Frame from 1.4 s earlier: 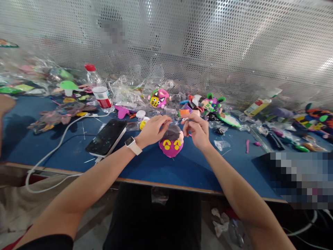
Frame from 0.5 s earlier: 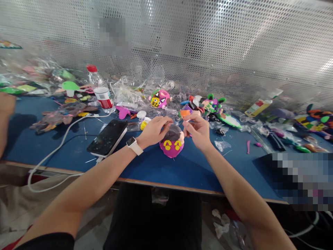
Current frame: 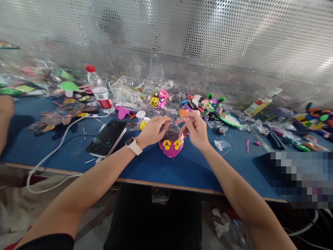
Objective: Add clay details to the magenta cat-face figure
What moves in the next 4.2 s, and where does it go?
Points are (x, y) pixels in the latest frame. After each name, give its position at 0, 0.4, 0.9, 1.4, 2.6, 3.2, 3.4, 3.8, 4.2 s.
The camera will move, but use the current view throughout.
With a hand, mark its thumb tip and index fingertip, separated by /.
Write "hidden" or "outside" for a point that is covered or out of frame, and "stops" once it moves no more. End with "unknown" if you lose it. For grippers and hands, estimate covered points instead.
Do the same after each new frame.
small white clay ball: (184, 119) (183, 122) hidden hidden hidden (182, 152) hidden hidden hidden
right hand: (185, 118)/(182, 118) (180, 123)/(179, 120) (184, 120)/(179, 124) (182, 123)/(177, 124) (180, 151)/(180, 150) (178, 154)/(180, 152) (180, 151)/(177, 149) stops

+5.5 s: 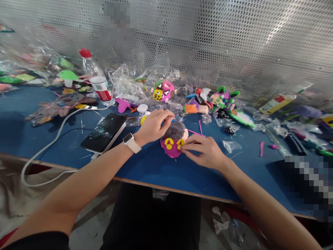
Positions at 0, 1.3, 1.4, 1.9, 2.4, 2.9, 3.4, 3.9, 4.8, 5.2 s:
small white clay ball: hidden hidden hidden hidden hidden (184, 131) (208, 109) (183, 125) hidden hidden
left hand: (171, 118)/(173, 120) (171, 118)/(173, 120) (172, 118)/(173, 120) (174, 120)/(175, 119) (175, 122)/(175, 121) (179, 129)/(186, 120) (170, 115)/(175, 115) (178, 127)/(183, 120) (169, 114)/(174, 113) (169, 112)/(173, 111)
right hand: (184, 149)/(181, 150) (184, 149)/(180, 149) (184, 149)/(180, 150) (186, 137)/(182, 131) (182, 125)/(176, 123) (178, 132)/(178, 127) (203, 112)/(202, 111) (183, 126)/(179, 124) (185, 120)/(185, 120) (184, 122)/(184, 123)

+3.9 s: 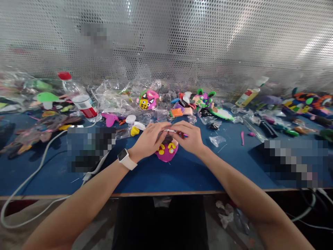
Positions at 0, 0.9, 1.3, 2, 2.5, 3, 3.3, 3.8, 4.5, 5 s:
left hand: (167, 133)/(170, 125) (157, 122)/(161, 121) (156, 120)/(160, 119) (161, 125)/(165, 121) (162, 124)/(160, 125) (159, 123)/(161, 122) (156, 122)/(160, 120) (160, 124)/(163, 119) (163, 132)/(166, 131) (175, 138)/(169, 137)
right hand: (171, 132)/(168, 130) (172, 126)/(173, 125) (172, 127)/(173, 128) (170, 130)/(167, 127) (170, 131)/(169, 128) (171, 129)/(169, 129) (171, 129)/(170, 128) (171, 131)/(169, 128) (172, 130)/(171, 124) (172, 133)/(166, 130)

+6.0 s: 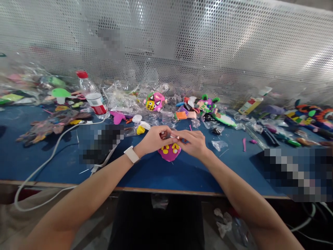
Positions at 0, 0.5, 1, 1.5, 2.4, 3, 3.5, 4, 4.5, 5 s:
small white clay ball: (178, 138) (178, 138) (177, 136) (178, 137) (177, 137) (177, 136) (167, 146) (165, 149) (163, 152) (164, 154)
left hand: (180, 140)/(170, 139) (178, 140)/(172, 140) (176, 138)/(173, 138) (176, 137)/(175, 138) (176, 135)/(175, 138) (175, 135)/(172, 137) (166, 121)/(167, 134) (167, 122)/(167, 134) stops
right hand: (175, 136)/(170, 135) (174, 137)/(170, 133) (175, 136)/(172, 130) (176, 135)/(172, 128) (177, 135)/(176, 122) (176, 135)/(174, 124) (167, 147)/(164, 146) (164, 153)/(163, 156) stops

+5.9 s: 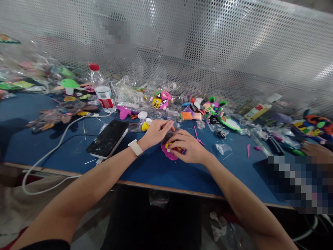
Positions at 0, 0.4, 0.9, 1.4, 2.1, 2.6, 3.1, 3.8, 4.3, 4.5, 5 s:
tiny white clay scrap: hidden hidden hidden hidden hidden hidden (184, 136) (181, 132) (178, 129) stops
left hand: (174, 121)/(173, 133) (166, 142)/(171, 139) (169, 151)/(171, 142) (170, 153)/(171, 141) (172, 131)/(179, 127) (179, 136)/(185, 120) (181, 135)/(180, 118) (175, 125)/(174, 118) (177, 129)/(176, 124) (178, 130)/(178, 126) (175, 127)/(176, 126)
right hand: (171, 149)/(170, 152) (174, 147)/(172, 150) (174, 149)/(172, 152) (176, 149)/(174, 150) (177, 137)/(175, 134) (179, 135)/(177, 134) (180, 134)/(177, 134) (189, 126)/(188, 127) (180, 132)/(177, 129) (179, 133)/(177, 131) (189, 124)/(186, 123)

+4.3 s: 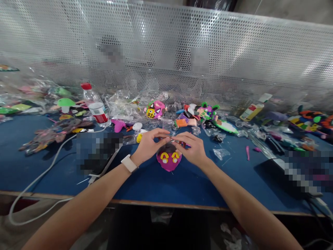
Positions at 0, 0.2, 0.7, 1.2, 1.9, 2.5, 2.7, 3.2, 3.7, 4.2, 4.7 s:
left hand: (170, 138)/(169, 134) (172, 140)/(172, 135) (169, 137)/(170, 136) (170, 139)/(171, 136) (170, 139)/(168, 137) (169, 138)/(167, 135) (169, 138)/(167, 135) (171, 140)/(170, 140) (174, 145)/(174, 137) (171, 140)/(173, 137) (168, 137)/(166, 138)
right hand: (174, 141)/(171, 139) (173, 143)/(170, 141) (182, 133)/(179, 132) (174, 141)/(174, 138) (176, 139)/(174, 138) (177, 148)/(173, 150) (177, 147)/(173, 150) (175, 144)/(174, 142) (175, 145)/(171, 146) (179, 136)/(183, 138) (178, 138)/(181, 140)

